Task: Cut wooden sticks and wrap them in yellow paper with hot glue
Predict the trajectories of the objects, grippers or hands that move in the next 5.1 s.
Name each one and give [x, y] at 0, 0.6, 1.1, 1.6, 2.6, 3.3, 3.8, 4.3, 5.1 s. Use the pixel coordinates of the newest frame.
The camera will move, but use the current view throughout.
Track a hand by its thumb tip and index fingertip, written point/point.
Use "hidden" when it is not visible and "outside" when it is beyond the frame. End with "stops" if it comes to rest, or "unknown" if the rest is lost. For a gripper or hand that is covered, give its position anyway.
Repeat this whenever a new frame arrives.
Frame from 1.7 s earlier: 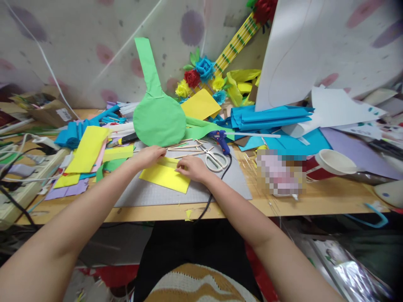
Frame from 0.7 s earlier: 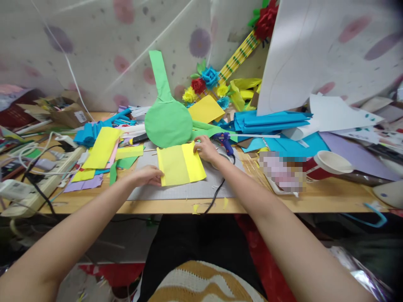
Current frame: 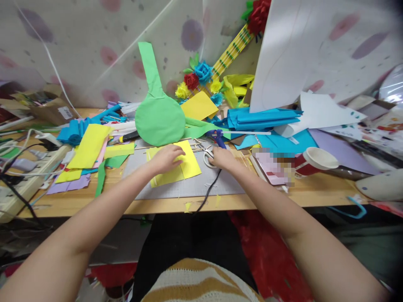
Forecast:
yellow paper sheet: [173, 166] [171, 163] [182, 171] [178, 167] [176, 162] stops
white-handled scissors: [208, 155] [218, 151] [222, 156] [228, 158] [213, 160] [213, 159] [213, 157] [209, 155] [210, 156]
left hand: [181, 161]/[184, 156] [198, 162]/[193, 153] [188, 155]/[194, 150] [185, 147]/[188, 145] [182, 138]/[185, 139] stops
right hand: [210, 159]/[213, 153] [213, 155]/[219, 152] [214, 158]/[216, 160] [225, 166]/[226, 167] [209, 165]/[214, 169] [212, 165]/[215, 168] [212, 167]/[217, 167] [204, 164]/[210, 166] [209, 166]/[212, 165]

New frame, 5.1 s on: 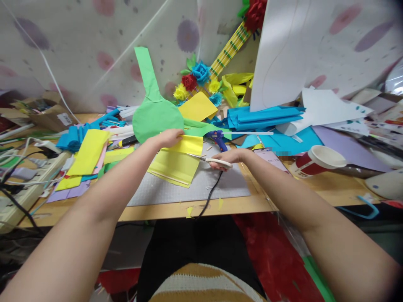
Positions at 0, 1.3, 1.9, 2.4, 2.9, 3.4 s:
white-handled scissors: [210, 160] [205, 161] [195, 157] [199, 159] [194, 158] [192, 156]
left hand: [181, 138]/[183, 139] [183, 138]/[186, 137] [183, 136]/[186, 136] [182, 135]/[187, 135] [180, 135]/[191, 133] [180, 136]/[190, 134]
right hand: [210, 169]/[213, 168] [202, 169]/[205, 167] [191, 164]/[202, 165] [196, 167]/[200, 166] [191, 164]/[194, 167] [185, 162]/[182, 156]

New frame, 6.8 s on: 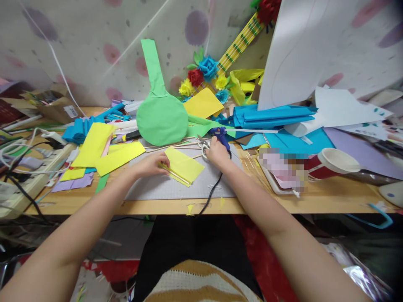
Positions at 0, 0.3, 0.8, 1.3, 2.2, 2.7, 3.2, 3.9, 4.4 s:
white-handled scissors: [205, 148] [200, 144] stops
blue hot glue gun: [220, 134] [220, 134] [220, 134] [221, 135] [201, 147] [196, 153] [194, 154] [195, 152] [196, 151]
thin wooden stick: [178, 175] [179, 175] [178, 172] [176, 170] [167, 146] [168, 146] [168, 147] [172, 149] [175, 153]
left hand: [171, 174]/[169, 169] [172, 173]/[170, 172] [168, 169]/[169, 169] [163, 168]/[164, 169] [169, 150]/[168, 150] [171, 150]/[169, 149] [171, 151]/[170, 150] [175, 153]/[175, 152] [178, 157]/[175, 157]
right hand: [207, 149]/[211, 143] [203, 144]/[205, 139] [205, 145]/[206, 145] [219, 141]/[225, 138] [201, 152]/[202, 154] [196, 159]/[202, 164] [194, 160]/[201, 163] [195, 158]/[204, 162] [195, 157]/[203, 160]

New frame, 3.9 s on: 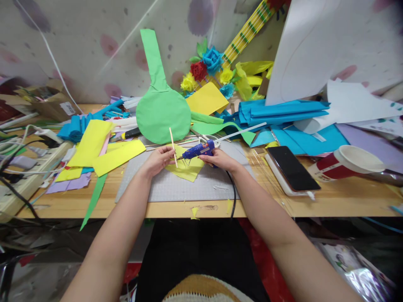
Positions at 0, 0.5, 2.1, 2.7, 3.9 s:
blue hot glue gun: [200, 150] [201, 148] [208, 141] [211, 137] [211, 138]
thin wooden stick: [173, 147] [177, 151] [179, 155] [179, 157] [180, 158]
left hand: [177, 151]/[177, 150] [180, 156]/[177, 155] [181, 160]/[178, 159] stops
right hand: [198, 157]/[208, 161] [199, 155]/[208, 158] [204, 146]/[208, 150] [206, 142]/[210, 149] [205, 142]/[213, 149]

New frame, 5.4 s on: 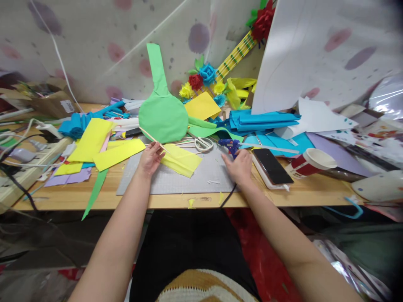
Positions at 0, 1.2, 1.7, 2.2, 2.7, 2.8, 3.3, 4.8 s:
yellow paper sheet: [181, 159] [190, 159] [192, 159] stops
thin wooden stick: [152, 139] [175, 153] [180, 153] [179, 158] [180, 161] stops
left hand: [162, 143]/[159, 144] [179, 156]/[176, 157] [184, 156]/[180, 156] [184, 162]/[179, 161] [183, 164]/[179, 165] [183, 164]/[178, 165] [182, 165]/[178, 166] [179, 152]/[172, 154]
right hand: [222, 155]/[233, 153] [195, 153]/[196, 151] [201, 155]/[200, 147] stops

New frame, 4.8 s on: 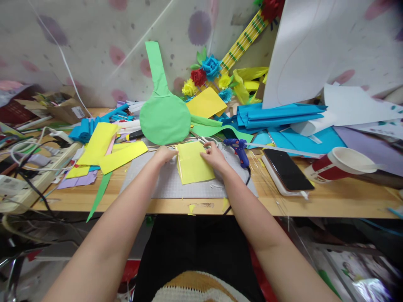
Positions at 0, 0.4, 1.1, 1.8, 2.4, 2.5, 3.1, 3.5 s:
yellow paper sheet: [195, 163] [192, 155] [175, 146] [180, 145] [181, 141] [179, 140] [183, 144] [183, 146]
thin wooden stick: [179, 164] [181, 156] hidden hidden hidden hidden hidden hidden
left hand: [180, 154]/[173, 157] [179, 146]/[174, 147] [162, 143]/[162, 146] [168, 142]/[167, 143] [172, 143]/[170, 145] [170, 143]/[168, 145] [177, 143]/[176, 144] [181, 148]/[179, 147]
right hand: [202, 154]/[204, 147] [205, 143]/[208, 141] [188, 156]/[200, 150] [198, 148]/[208, 139] [204, 144]/[219, 135] [201, 144]/[215, 140] [195, 146]/[206, 141] [194, 148]/[203, 140]

